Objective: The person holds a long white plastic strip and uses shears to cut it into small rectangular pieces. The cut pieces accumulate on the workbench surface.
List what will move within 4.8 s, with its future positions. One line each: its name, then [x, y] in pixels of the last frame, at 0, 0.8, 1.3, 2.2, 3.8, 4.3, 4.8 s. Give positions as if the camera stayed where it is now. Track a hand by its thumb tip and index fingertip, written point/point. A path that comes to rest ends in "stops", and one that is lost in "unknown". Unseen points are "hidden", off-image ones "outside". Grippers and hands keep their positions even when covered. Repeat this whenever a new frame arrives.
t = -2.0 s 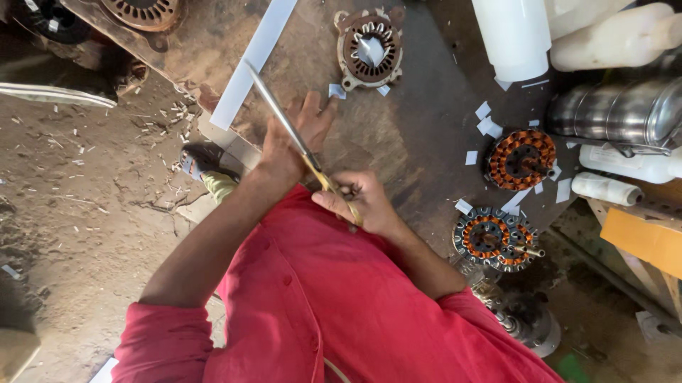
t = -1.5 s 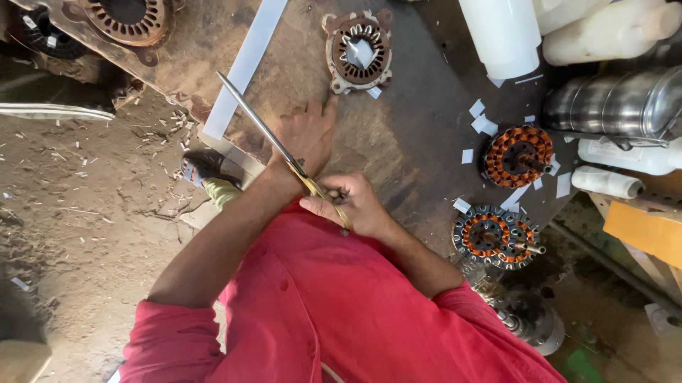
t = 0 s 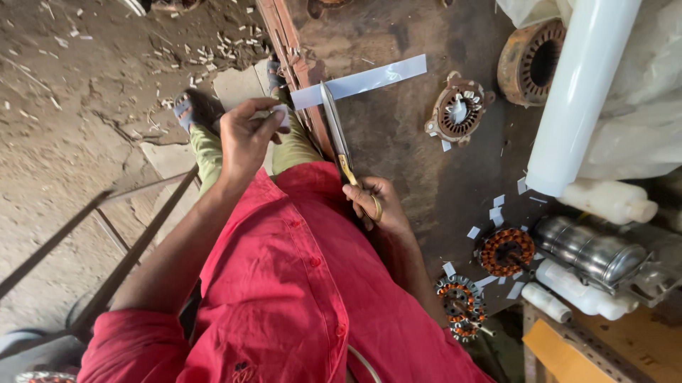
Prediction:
large shears with brass handles: [341, 151] [350, 166] [324, 155] [359, 149] [367, 151] [367, 147] [369, 100]
long white plastic strip: [359, 82] [354, 83] [354, 86] [386, 72] [398, 80] stops
small white rectangular plastic piece: [281, 115] [291, 107] [297, 102] [345, 99] hidden hidden [403, 143]
left hand: [281, 113]/[281, 102] [291, 102]/[288, 96] [293, 100]/[291, 94] [348, 98]/[350, 88] [423, 358]/[396, 360] [406, 350]/[399, 367] [394, 137]/[396, 136]
right hand: [347, 186]/[351, 200] [369, 204]/[354, 208] [338, 189]/[334, 204] [348, 194]/[357, 205] [365, 187]/[364, 204] [365, 184]/[360, 198] [368, 181]/[364, 198]

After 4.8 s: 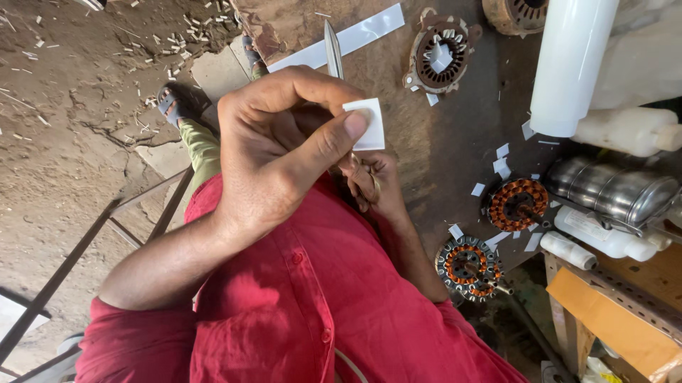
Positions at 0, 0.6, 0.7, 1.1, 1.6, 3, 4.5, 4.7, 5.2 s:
large shears with brass handles: [336, 66] [327, 129] [324, 130] [322, 136] [322, 135] [315, 141] [323, 139] [330, 137] [316, 148]
long white plastic strip: [337, 45] [330, 53] [326, 54] [321, 59] [322, 56] [317, 44] [314, 62] [314, 61] [321, 57]
small white rectangular plastic piece: [365, 124] [293, 92] [286, 89] [264, 80] [268, 82] [278, 81] [261, 90] [261, 88] [269, 81]
left hand: [351, 121]/[352, 120] [255, 104]/[263, 90] [251, 101]/[251, 89] [263, 81]/[255, 67] [264, 84]/[259, 70] [276, 80]/[274, 70] [257, 90]/[251, 79] [256, 89]/[252, 78] [262, 84]/[258, 73]
right hand: [349, 159]/[348, 177] [335, 166]/[342, 181] [333, 167]/[341, 182] [330, 170]/[336, 184] [332, 169]/[338, 184] [317, 183]/[333, 193] [330, 174]/[338, 187] [346, 176]/[345, 189] [341, 183]/[336, 194]

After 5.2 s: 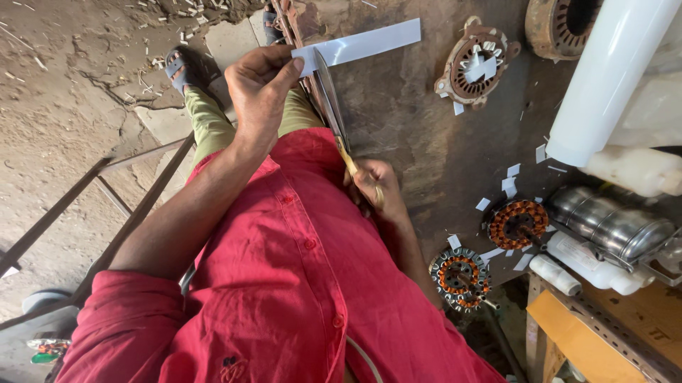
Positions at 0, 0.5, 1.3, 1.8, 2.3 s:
large shears with brass handles: [339, 136] [331, 132] [403, 126] [343, 132] [341, 135]
long white plastic strip: [357, 46] [359, 49] [349, 27] [349, 27] [338, 44]
small white rectangular plastic piece: [304, 61] [304, 65] [284, 73] [271, 79] [287, 63]
small white plastic cutting: hidden hidden [439, 50] [488, 69] [488, 69]
left hand: [296, 62]/[294, 50] [299, 65]/[297, 53] [430, 46]/[446, 34] [272, 78]/[270, 64] [280, 65]/[275, 55]
right hand: [359, 175]/[349, 186] [330, 172]/[343, 184] [391, 176]/[390, 188] [347, 169]/[352, 185] [345, 171]/[350, 185]

